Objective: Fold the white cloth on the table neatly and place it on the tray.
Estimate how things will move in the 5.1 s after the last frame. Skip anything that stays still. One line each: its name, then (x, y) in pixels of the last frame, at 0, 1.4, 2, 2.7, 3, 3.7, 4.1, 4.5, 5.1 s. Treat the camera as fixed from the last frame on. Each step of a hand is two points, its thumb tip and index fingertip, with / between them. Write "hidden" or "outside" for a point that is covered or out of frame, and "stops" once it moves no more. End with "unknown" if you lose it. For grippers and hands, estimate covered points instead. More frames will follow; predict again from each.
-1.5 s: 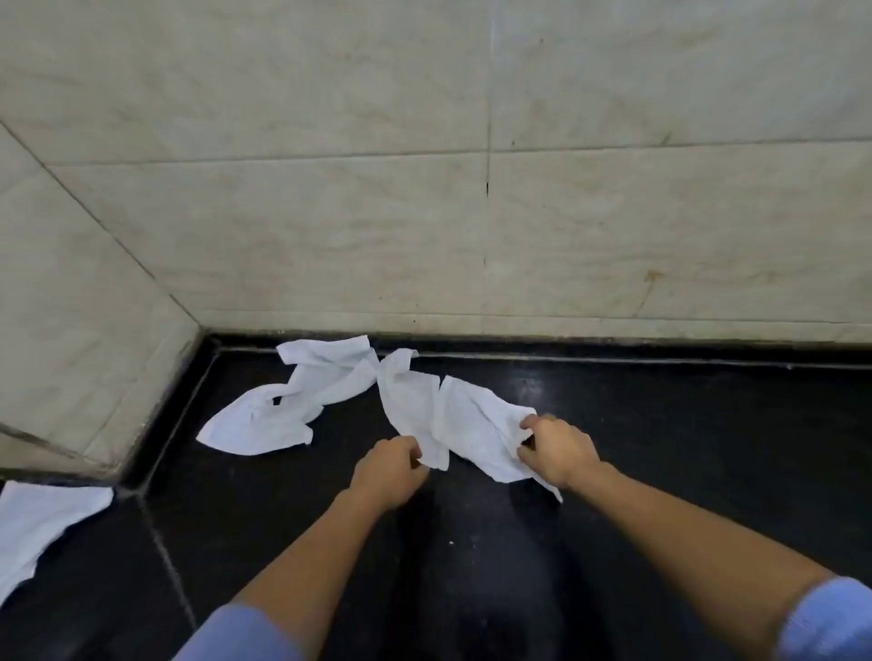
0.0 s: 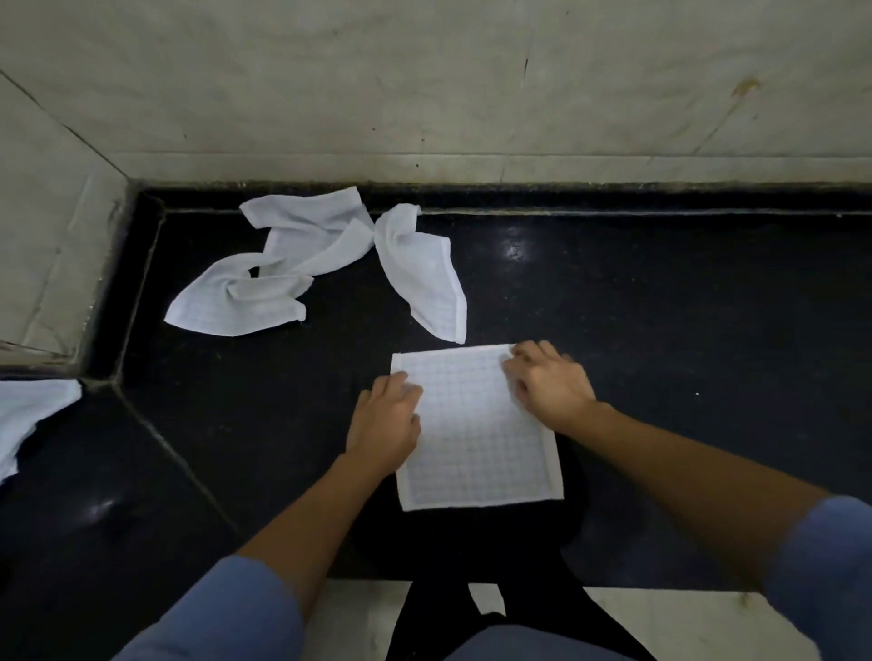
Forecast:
white square cloth: (476, 428) (477, 418) (471, 415) (478, 414) (436, 421) (443, 421) (442, 426) (451, 433) (838, 569)
left hand: (417, 411)/(419, 385) (397, 397)/(404, 396) (408, 461)/(402, 464) (388, 445)/(382, 423) (355, 451)/(349, 437) (422, 459)/(413, 413) (397, 453)/(389, 422) (361, 439)/(361, 416) (670, 440)/(666, 419)
right hand: (517, 376)/(509, 366) (535, 369)/(536, 366) (542, 452)/(536, 445) (524, 390)/(529, 387) (428, 417)/(435, 405) (460, 447)/(466, 400) (435, 412)/(431, 371) (451, 417)/(459, 410) (825, 526)/(841, 514)

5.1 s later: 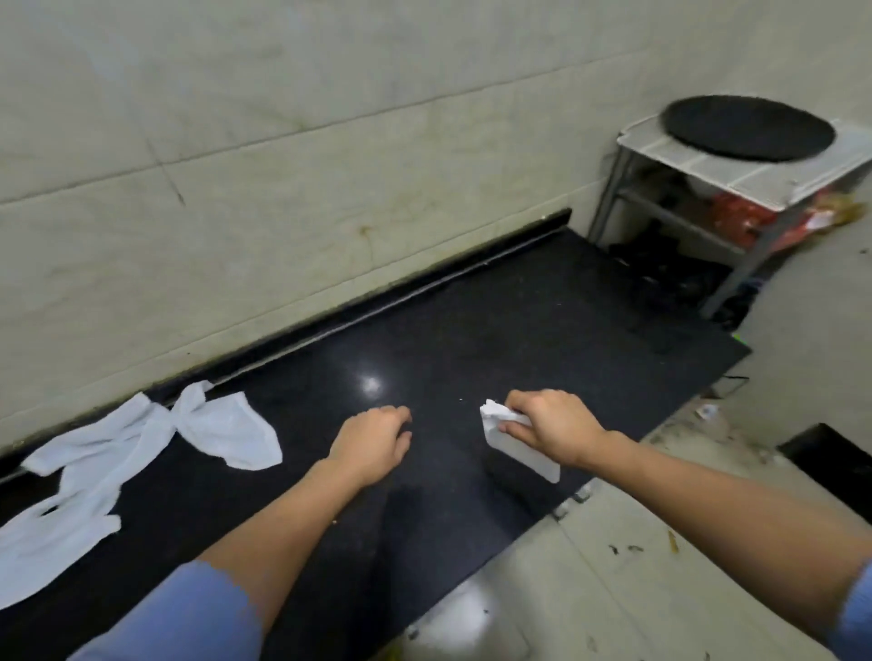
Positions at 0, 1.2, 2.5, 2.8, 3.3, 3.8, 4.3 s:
white square cloth: (515, 440) outside (725, 104) (724, 108) (772, 85) hidden hidden
left hand: (410, 428)/(409, 418) (788, 167)/(782, 169) (715, 120)/(697, 115) (714, 121)/(695, 115) (705, 141)/(690, 144) (689, 305)/(676, 312) (596, 561)/(581, 571)
right hand: (497, 422)/(510, 411) outside (715, 98)/(718, 106) (722, 103)/(723, 106) (719, 82)/(707, 85) (677, 236)/(654, 235) (555, 411)/(530, 402)

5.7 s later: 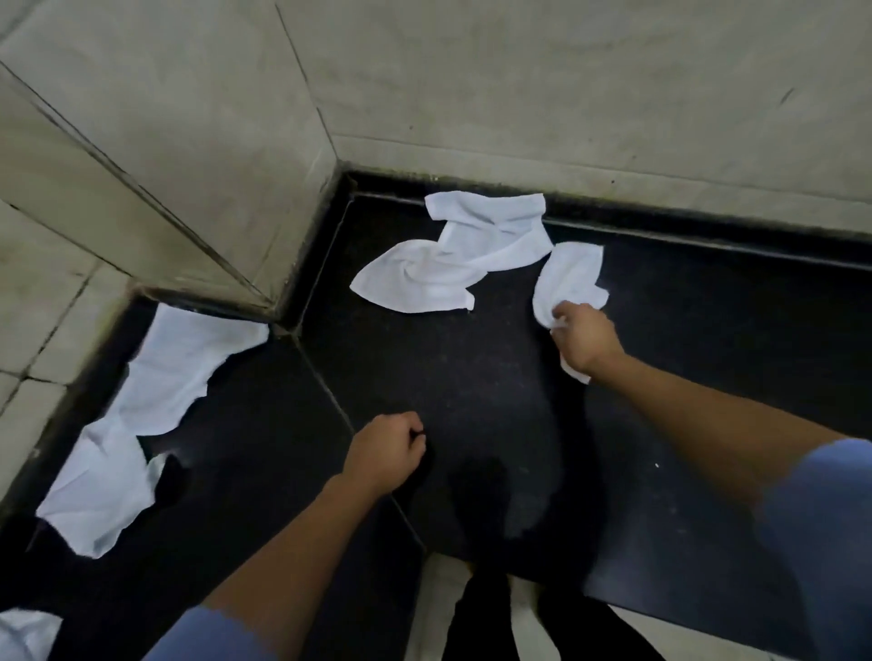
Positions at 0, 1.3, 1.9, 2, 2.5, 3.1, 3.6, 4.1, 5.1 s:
white square cloth: (570, 293) (497, 406) (499, 425) (502, 432) (507, 441) (520, 442) (513, 438) (511, 442) (481, 445)
left hand: (422, 431)/(423, 428) (413, 388)/(406, 391) (439, 457)/(427, 439) (436, 470)/(427, 458) (467, 561)/(477, 533) (453, 428)/(458, 428) (438, 420)/(440, 415) (448, 499)/(446, 498) (395, 485)/(390, 467)
right hand: (562, 331)/(556, 320) (550, 352)/(556, 352) (573, 456)/(573, 446) (584, 458)/(582, 437) (613, 528)/(614, 507) (580, 410)/(594, 417) (573, 402)/(585, 408) (593, 465)/(590, 463) (476, 434)/(483, 417)

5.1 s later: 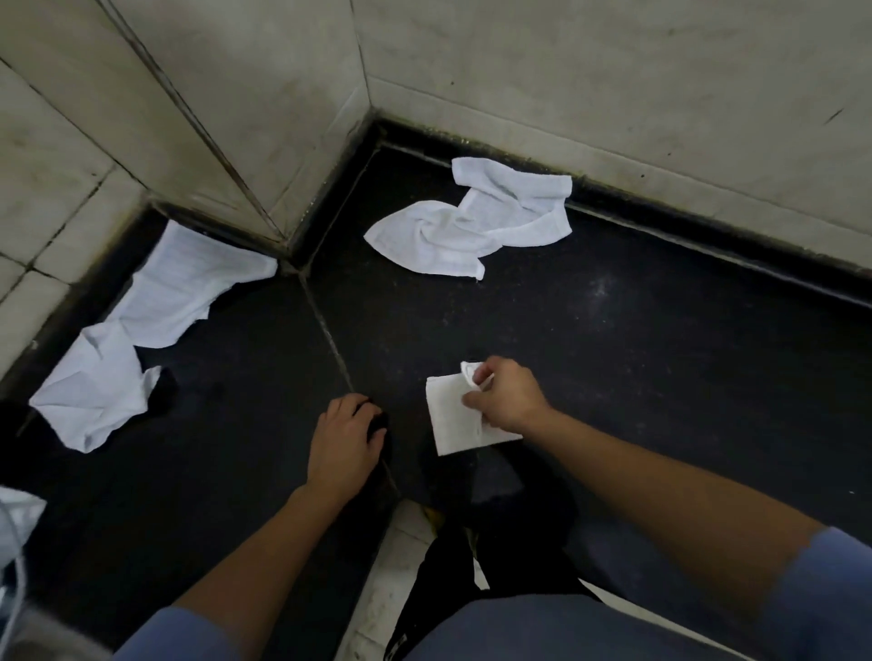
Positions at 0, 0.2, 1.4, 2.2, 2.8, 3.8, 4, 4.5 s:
white square cloth: (467, 410) (458, 411) (466, 418) (713, 521) outside hidden hidden outside
left hand: (379, 434)/(376, 417) (372, 439)/(368, 422) (395, 462)/(386, 426) (547, 469)/(546, 437) outside outside outside outside
right hand: (465, 398)/(474, 384) (441, 404)/(449, 388) (462, 395)/(460, 369) (729, 474)/(747, 487) outside unknown

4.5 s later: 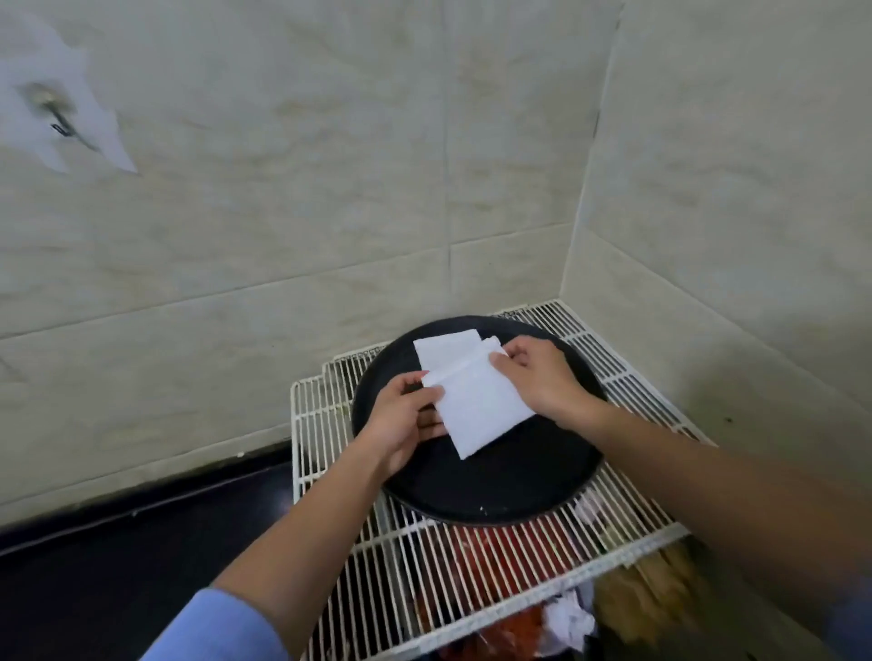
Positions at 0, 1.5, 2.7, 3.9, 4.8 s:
white square cloth: (478, 399) (470, 348) hidden hidden hidden
left hand: (445, 391)/(436, 378) (314, 396)/(313, 381) unknown
right hand: (490, 355)/(498, 366) (389, 337)/(387, 326) unknown

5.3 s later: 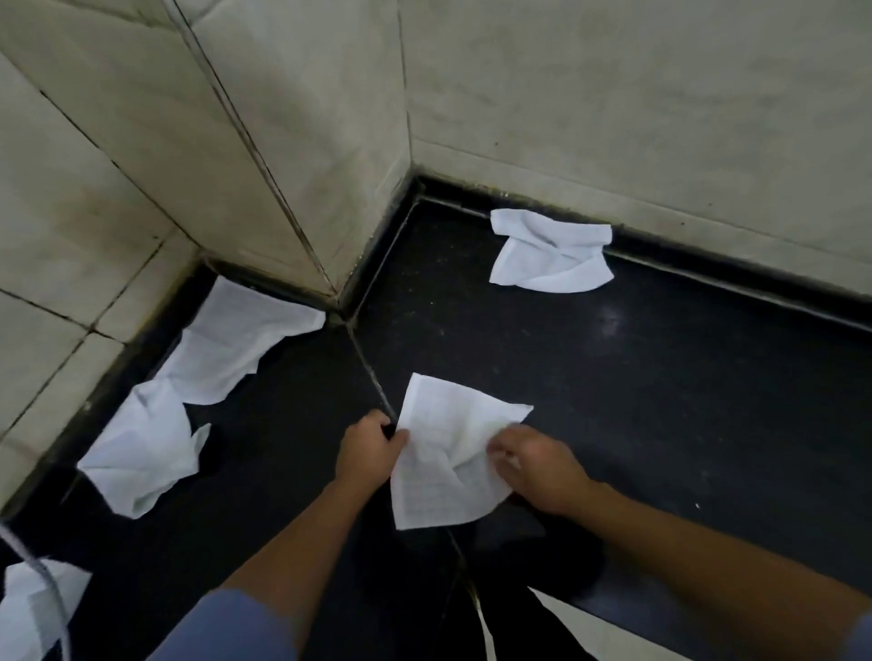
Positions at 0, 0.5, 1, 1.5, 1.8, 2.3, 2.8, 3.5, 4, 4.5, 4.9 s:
white square cloth: (450, 451) (444, 449) (431, 429) (445, 440) (454, 465) (449, 444) (445, 444) (455, 442) (415, 455) stops
left hand: (405, 429)/(391, 429) (375, 447)/(367, 458) (413, 494)/(411, 492) (417, 544)/(412, 536) (399, 527)/(399, 532) (370, 437)/(369, 443) (391, 486)/(387, 494) (385, 487)/(388, 474) (340, 513)/(345, 497) (357, 494)/(360, 480) (399, 461)/(386, 477)
right hand: (499, 454)/(489, 440) (475, 366)/(487, 369) (496, 483)/(491, 464) (530, 494)/(539, 494) (540, 483)/(537, 481) (497, 390)/(503, 387) (489, 466)/(491, 466) (508, 416)/(517, 414) (405, 445)/(410, 437) (419, 443)/(415, 438) (449, 465)/(439, 439)

